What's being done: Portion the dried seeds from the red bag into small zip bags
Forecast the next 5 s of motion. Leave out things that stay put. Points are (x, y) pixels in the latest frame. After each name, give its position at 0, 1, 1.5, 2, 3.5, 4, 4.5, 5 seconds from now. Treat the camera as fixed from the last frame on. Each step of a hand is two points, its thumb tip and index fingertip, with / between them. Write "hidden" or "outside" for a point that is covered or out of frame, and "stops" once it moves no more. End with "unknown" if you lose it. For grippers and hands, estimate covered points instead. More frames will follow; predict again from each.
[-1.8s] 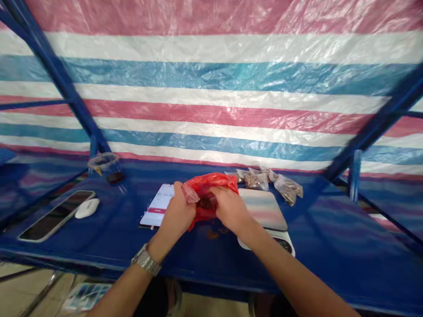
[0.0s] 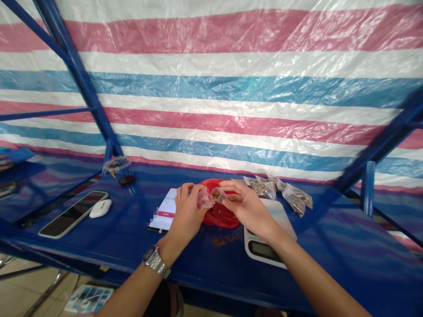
red plastic bag: (218, 208) (218, 208) (220, 198) (222, 199) (225, 189) stops
small clear measuring cup: (217, 194) (217, 203) (222, 203) (223, 202) (224, 200) (221, 201) (225, 191) (214, 196)
left hand: (207, 202)/(206, 189) (212, 200)/(209, 198) (207, 196)/(203, 196) (207, 193)/(204, 192) (218, 208)/(211, 194) (210, 205)/(208, 194) (214, 201)/(210, 196) (217, 205)/(217, 194)
right hand: (223, 201)/(216, 187) (227, 210)/(214, 203) (234, 207)/(221, 193) (235, 206)/(219, 201) (231, 204)/(222, 198) (226, 204)/(218, 199) (230, 196)/(222, 188) (224, 203)/(206, 195)

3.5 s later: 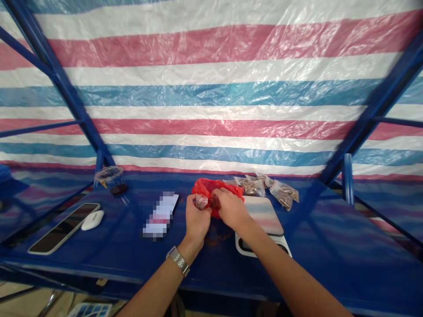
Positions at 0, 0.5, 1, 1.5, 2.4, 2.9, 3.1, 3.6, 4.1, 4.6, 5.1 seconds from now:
small clear measuring cup: (215, 202) (213, 202) (215, 193) (204, 199) (213, 197) (213, 200) (213, 201) (210, 188) (208, 183) (215, 196) (216, 198)
left hand: (209, 210)/(203, 197) (202, 207)/(199, 197) (205, 203)/(201, 198) (209, 207)/(207, 196) (199, 208)/(195, 199) (200, 206)/(195, 197) (200, 204)/(194, 196) (204, 202)/(202, 196) (203, 203)/(200, 194) (200, 205)/(197, 197) (201, 202)/(196, 195)
right hand: (222, 205)/(213, 200) (218, 206)/(210, 201) (220, 197)/(213, 190) (214, 204)/(196, 198) (220, 202)/(212, 195) (220, 205)/(212, 198) (217, 205)/(211, 198) (215, 191)/(208, 184) (215, 186)/(206, 179) (223, 201)/(214, 193) (223, 203)/(217, 193)

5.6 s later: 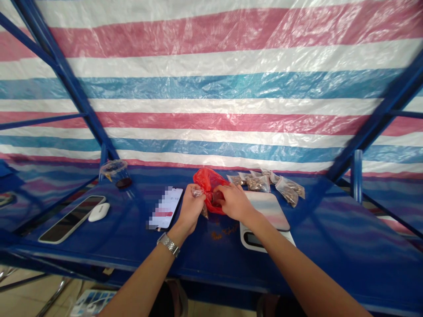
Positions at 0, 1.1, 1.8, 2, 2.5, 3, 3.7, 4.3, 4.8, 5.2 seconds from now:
small clear measuring cup: (217, 197) (221, 184) (220, 194) (225, 198) (219, 203) (220, 201) (209, 194) (215, 184) (219, 198) (224, 200)
left hand: (205, 196)/(201, 190) (206, 198)/(206, 190) (203, 200)/(203, 191) (202, 203)/(202, 194) (205, 206)/(205, 194) unknown
right hand: (221, 200)/(214, 194) (230, 187)/(219, 179) (227, 196)/(218, 191) (233, 202)/(223, 197) (225, 207)/(216, 204) (221, 205)/(215, 199) (215, 196)/(204, 191) (221, 186)/(212, 181) (224, 202)/(215, 195) (233, 203)/(224, 198)

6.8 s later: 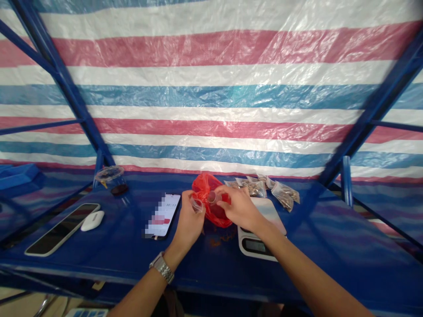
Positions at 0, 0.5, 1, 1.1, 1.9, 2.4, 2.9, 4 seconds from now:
small clear zip bag: (197, 205) (202, 207) (196, 206) (194, 204) (212, 209) (255, 208) (258, 218) (258, 218)
small clear measuring cup: (213, 197) (206, 200) (214, 187) (217, 191) (218, 197) (218, 201) stops
left hand: (206, 202)/(198, 194) (212, 204)/(209, 201) (209, 203)/(196, 191) (206, 202)/(193, 190) (220, 213)/(209, 187) (234, 228)/(228, 203) (216, 220)/(221, 209) (213, 206)/(211, 200)
right hand: (219, 201)/(213, 195) (214, 200)/(202, 198) (218, 192)/(211, 185) (222, 195)/(214, 188) (223, 206)/(220, 210) (265, 196)/(258, 195) (277, 201)/(269, 198) (265, 190)/(259, 187)

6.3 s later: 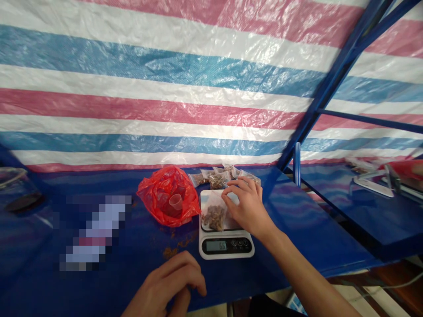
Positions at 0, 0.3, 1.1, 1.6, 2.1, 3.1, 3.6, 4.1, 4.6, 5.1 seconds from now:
small clear zip bag: (215, 216) (197, 233) (174, 244) (198, 228) (216, 232) (199, 241) (188, 263) (278, 181) (264, 200) (264, 200)
left hand: (189, 271)/(201, 288) (184, 243)/(180, 220) (177, 226)/(184, 227) (194, 213)/(194, 219) (213, 224)/(213, 225) (197, 231)/(203, 234) (182, 255)/(189, 269) (167, 249)/(178, 243) (169, 233)/(177, 232) (150, 225)/(159, 221)
right hand: (224, 194)/(223, 196) (210, 208)/(207, 215) (187, 223)/(186, 210) (203, 214)/(202, 207) (222, 219)/(223, 213) (199, 225)/(193, 214) (190, 247)/(175, 231) (287, 183)/(287, 177) (246, 200)/(240, 190) (191, 190)/(180, 189)

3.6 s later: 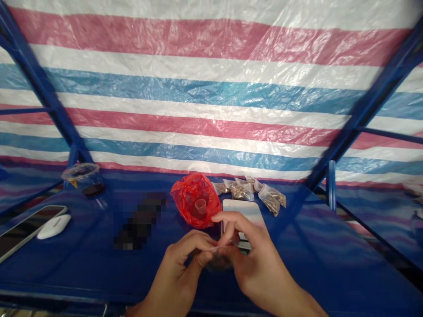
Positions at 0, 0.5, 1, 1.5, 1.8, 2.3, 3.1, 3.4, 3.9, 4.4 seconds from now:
small clear zip bag: (218, 257) (307, 198) (291, 217) stops
small clear measuring cup: (200, 208) (200, 208) (200, 208) (200, 208) (200, 208) (200, 208) (199, 203) (199, 201) (201, 203) (174, 207)
left hand: (214, 249)/(218, 264) (199, 242)/(207, 241) (198, 231)/(204, 232) (182, 221)/(190, 219) (182, 220)/(189, 218) (159, 228)/(161, 223) (203, 199)/(202, 193) (203, 202)/(204, 190) (204, 208)/(206, 191) (178, 208)/(179, 192)
right hand: (219, 244)/(209, 226) (317, 200)/(318, 195) (272, 213)/(265, 203) (220, 195)/(210, 193) (228, 202)/(219, 200) (295, 223)/(285, 206) (251, 206)/(243, 191) (240, 198)/(232, 183) (265, 201)/(259, 188) (290, 210)/(285, 198)

